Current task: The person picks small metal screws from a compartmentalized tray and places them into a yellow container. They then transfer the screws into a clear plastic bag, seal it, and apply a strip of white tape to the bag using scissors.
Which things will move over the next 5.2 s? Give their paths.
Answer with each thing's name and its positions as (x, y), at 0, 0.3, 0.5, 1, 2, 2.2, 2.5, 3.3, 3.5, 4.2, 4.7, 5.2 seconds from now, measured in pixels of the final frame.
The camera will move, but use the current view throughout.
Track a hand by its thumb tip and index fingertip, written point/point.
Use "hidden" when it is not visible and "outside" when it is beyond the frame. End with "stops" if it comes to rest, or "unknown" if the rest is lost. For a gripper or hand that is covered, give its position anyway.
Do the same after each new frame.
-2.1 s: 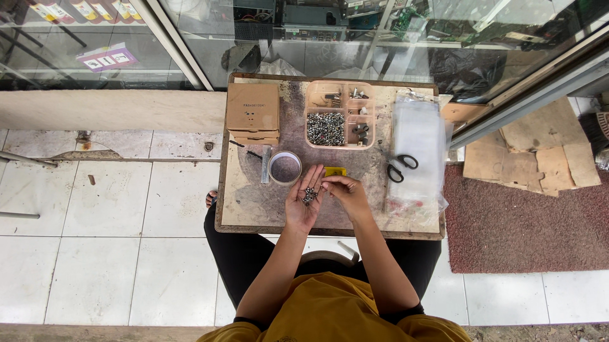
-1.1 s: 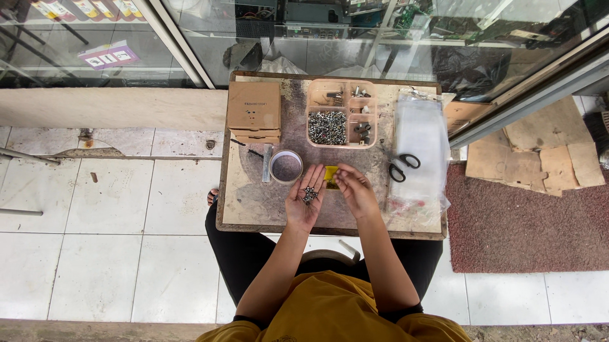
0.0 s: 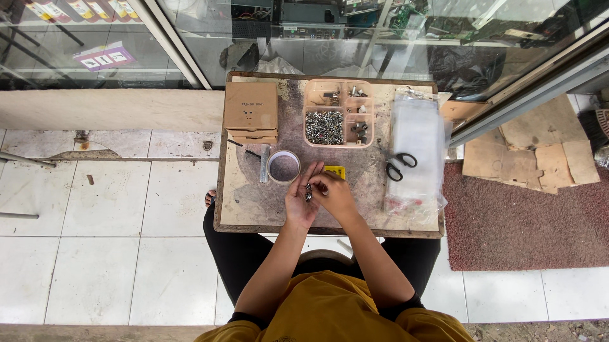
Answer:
right hand: (312, 186)/(310, 181) (328, 176)/(325, 168) (354, 164)/(341, 164) (325, 177)/(321, 172) (318, 183)/(317, 177) (323, 176)/(323, 170) (342, 172)/(340, 168) (326, 176)/(326, 171) (316, 182)/(317, 175) (358, 163)/(331, 163) (310, 193)/(310, 189) (319, 180)/(318, 177)

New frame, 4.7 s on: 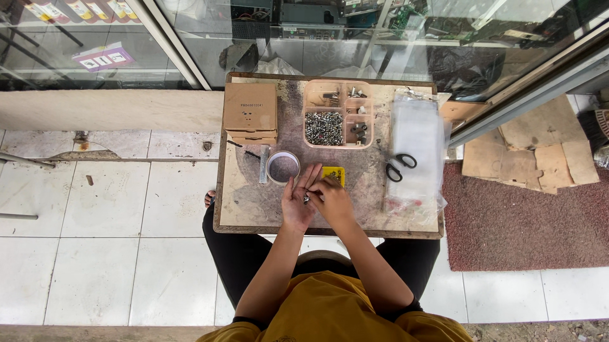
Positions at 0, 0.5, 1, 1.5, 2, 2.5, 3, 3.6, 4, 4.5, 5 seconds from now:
black scissors: (395, 161) (395, 161) (395, 161) (395, 161) (395, 161) (395, 161) (395, 161) (395, 161) (397, 165) (389, 156) (367, 162)
left hand: (291, 178)/(312, 164) (292, 179)/(312, 164) (289, 178)/(308, 163) (284, 179)/(304, 162) (282, 179)/(302, 162) (291, 150)/(307, 166) (340, 132)/(342, 129) (334, 194)/(336, 187) (332, 206)/(335, 202) (324, 218)/(328, 215) (325, 216)/(330, 215)
right hand: (309, 194)/(310, 190) (319, 181)/(318, 178) (352, 162)/(328, 165) (312, 193)/(310, 188) (341, 171)/(341, 168) (351, 172)/(344, 170) (333, 187)/(344, 162) (378, 169)/(398, 152) (384, 166)/(401, 148) (375, 157)/(393, 145) (396, 166)/(403, 154)

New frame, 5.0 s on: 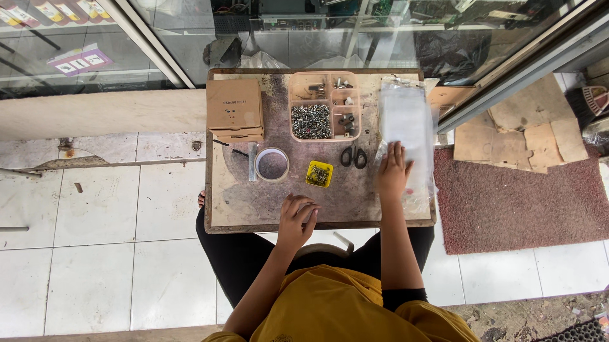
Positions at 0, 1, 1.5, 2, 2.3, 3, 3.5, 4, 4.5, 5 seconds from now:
small yellow container: (319, 174) (326, 167) (327, 167) (327, 167) (327, 167) (329, 167) (329, 210) (334, 204) (338, 192) (337, 178)
clear plastic bag: (403, 143) (298, 199) (308, 202) (301, 196) (299, 192) (294, 178) (305, 176) (300, 181) (320, 198) (325, 193)
left hand: (316, 210)/(320, 208) (286, 190)/(287, 177) (328, 222)/(295, 185) (293, 197)/(276, 191) (307, 207)/(304, 194) (301, 197)/(305, 192) (313, 198)/(318, 190) (314, 202)/(322, 192) (318, 195)/(325, 182) (321, 184)/(328, 172)
right hand: (385, 156)/(391, 143) (326, 179)/(337, 154) (326, 183)/(323, 188) (312, 194)/(314, 200) (314, 189)/(315, 200) (325, 176)/(334, 155) (329, 228)/(334, 184) (332, 218)/(341, 175) (335, 203)/(326, 163) (329, 177)/(317, 157)

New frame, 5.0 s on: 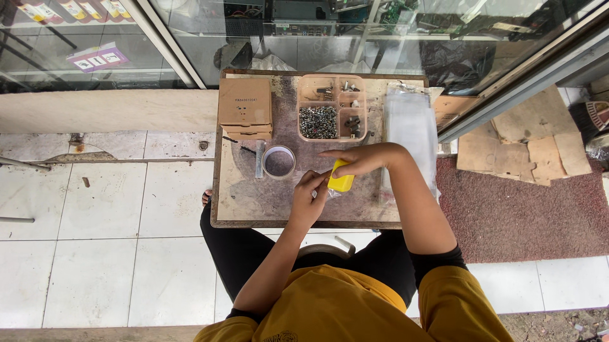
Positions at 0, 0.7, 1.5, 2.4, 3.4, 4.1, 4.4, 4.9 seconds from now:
small yellow container: (342, 176) (374, 159) (395, 164) stops
clear plastic bag: (329, 190) (312, 183) (317, 186) (326, 180) (325, 196) (321, 185) (320, 187) (325, 188)
left hand: (325, 181)/(333, 170) (298, 176)/(309, 169) (295, 194)/(304, 153) (314, 181)/(318, 177) (319, 205)/(324, 203) (314, 188)/(317, 183) (314, 187)/(318, 184) (318, 189)/(321, 186)
right hand: (334, 174)/(323, 155) (370, 172)/(384, 132) (318, 184)/(319, 185) (333, 180)/(331, 174) (328, 186)/(326, 180) (323, 185)/(321, 171) (313, 184)/(320, 185) (326, 180)/(326, 179)

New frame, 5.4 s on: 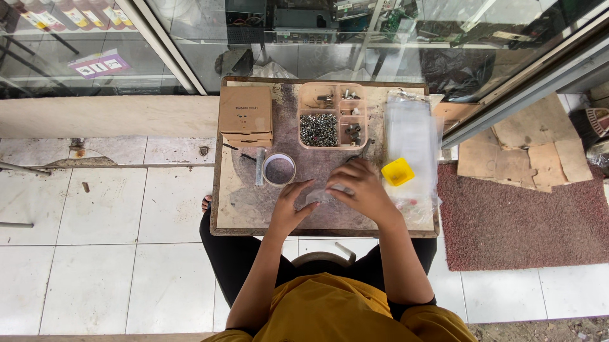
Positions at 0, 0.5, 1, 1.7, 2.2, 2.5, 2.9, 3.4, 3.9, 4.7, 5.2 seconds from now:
clear plastic bag: (321, 196) (319, 197) (317, 189) (321, 186) (322, 185) (320, 175) (324, 204) (323, 207) (325, 195) (326, 193) (324, 182)
left hand: (317, 202)/(314, 180) (320, 209)/(316, 188) (321, 207)/(321, 205) (320, 201)/(319, 197) (314, 198)/(317, 193) (312, 189)/(314, 184) (323, 230)/(328, 209) (311, 203)/(322, 199) (324, 206)/(324, 195) (318, 206)/(318, 204) (317, 204)/(319, 200)
right hand: (327, 190)/(328, 187) (327, 190)/(328, 188) (356, 184)/(352, 155) (334, 200)/(333, 197) (333, 202)/(330, 192) (335, 183)/(334, 179) (342, 227)/(334, 224) (331, 228)/(326, 195) (339, 193)/(334, 188) (336, 206)/(335, 201) (334, 206)/(333, 197)

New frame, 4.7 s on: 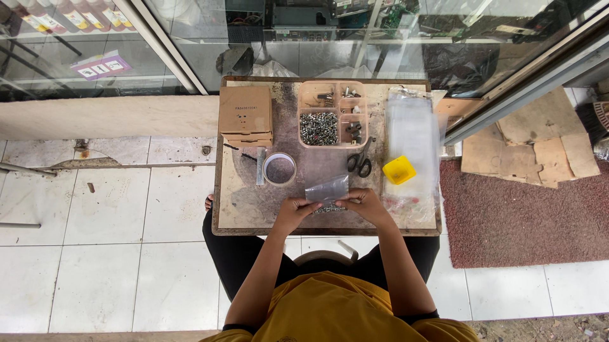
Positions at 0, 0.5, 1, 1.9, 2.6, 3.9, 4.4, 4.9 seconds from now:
left hand: (319, 206)/(319, 204) (318, 204)/(320, 199) (325, 209)/(325, 200) (315, 202)/(314, 200) (306, 197)/(301, 184) (323, 213)/(319, 204) (319, 204)/(319, 202) (311, 203)/(312, 202)
right hand: (337, 206)/(336, 200) (335, 206)/(334, 197) (331, 208)/(330, 203) (336, 200)/(338, 199) (322, 217)/(323, 199) (332, 225)/(333, 203) (336, 203)/(340, 203) (328, 212)/(326, 207)

